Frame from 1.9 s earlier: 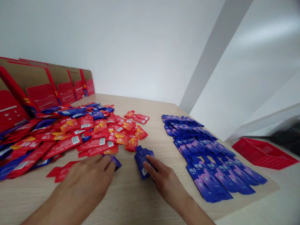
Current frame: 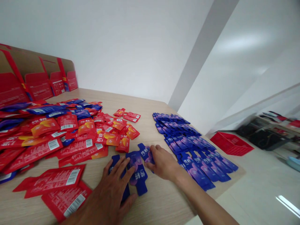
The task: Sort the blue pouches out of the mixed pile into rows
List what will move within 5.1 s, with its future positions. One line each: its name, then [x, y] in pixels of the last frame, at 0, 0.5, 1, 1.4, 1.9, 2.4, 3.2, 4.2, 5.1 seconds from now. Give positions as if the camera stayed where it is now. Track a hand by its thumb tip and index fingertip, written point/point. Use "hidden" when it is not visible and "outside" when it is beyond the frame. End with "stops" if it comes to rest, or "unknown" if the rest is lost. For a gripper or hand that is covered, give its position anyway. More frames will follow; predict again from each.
blue pouch: [146, 154] [151, 153] [238, 162] [226, 162] [223, 162] [233, 169] [233, 169] [233, 169] hidden
blue pouch: [138, 172] [138, 172] [138, 172] [138, 172] [138, 172] [138, 172] [142, 187] [122, 172] [218, 167]
left hand: [130, 189]/[137, 168] [130, 188]/[137, 168] [130, 188]/[135, 169] [130, 186]/[136, 168] [131, 187]/[136, 168] [129, 190]/[137, 169] [130, 190]/[135, 170] [127, 166]/[125, 163] [127, 169]/[128, 169]
right hand: [147, 163]/[151, 153] [150, 160]/[152, 156] [236, 163]/[239, 165] [226, 162]/[228, 163] [223, 162]/[226, 164] [148, 175]/[143, 159] [136, 159]/[135, 149] [133, 180]/[129, 171] [216, 165]/[223, 168]

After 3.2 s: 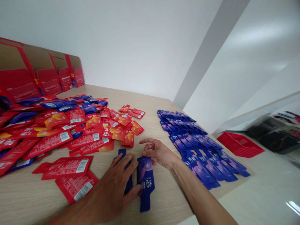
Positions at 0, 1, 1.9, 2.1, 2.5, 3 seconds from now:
blue pouch: [146, 180] [127, 165] [224, 166] [223, 166] hidden hidden
blue pouch: [126, 173] [126, 173] [126, 173] [126, 173] [124, 173] [131, 168]
left hand: [134, 183]/[139, 164] [132, 160]/[129, 157] [131, 162]/[132, 162] [131, 163]/[132, 163] [132, 205]/[135, 169] [125, 159]/[123, 153]
right hand: [140, 154]/[139, 144] [137, 173]/[133, 164] [221, 164]/[228, 167] [220, 161]/[223, 166] [193, 150]/[192, 147] [130, 186]/[134, 166]

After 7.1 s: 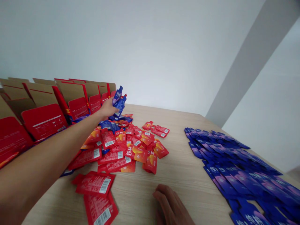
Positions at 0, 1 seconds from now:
right hand: [164, 208]/[153, 197] [165, 126]/[166, 127]

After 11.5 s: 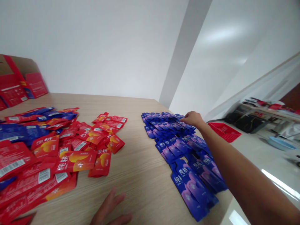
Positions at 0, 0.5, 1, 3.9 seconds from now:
right hand: [181, 119]/[184, 120] [173, 123]/[178, 125] [121, 176]/[118, 163] [106, 219]/[90, 204]

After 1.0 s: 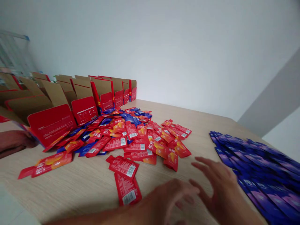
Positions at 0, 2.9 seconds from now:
right hand: [196, 176]/[194, 164] [175, 201]/[169, 179]

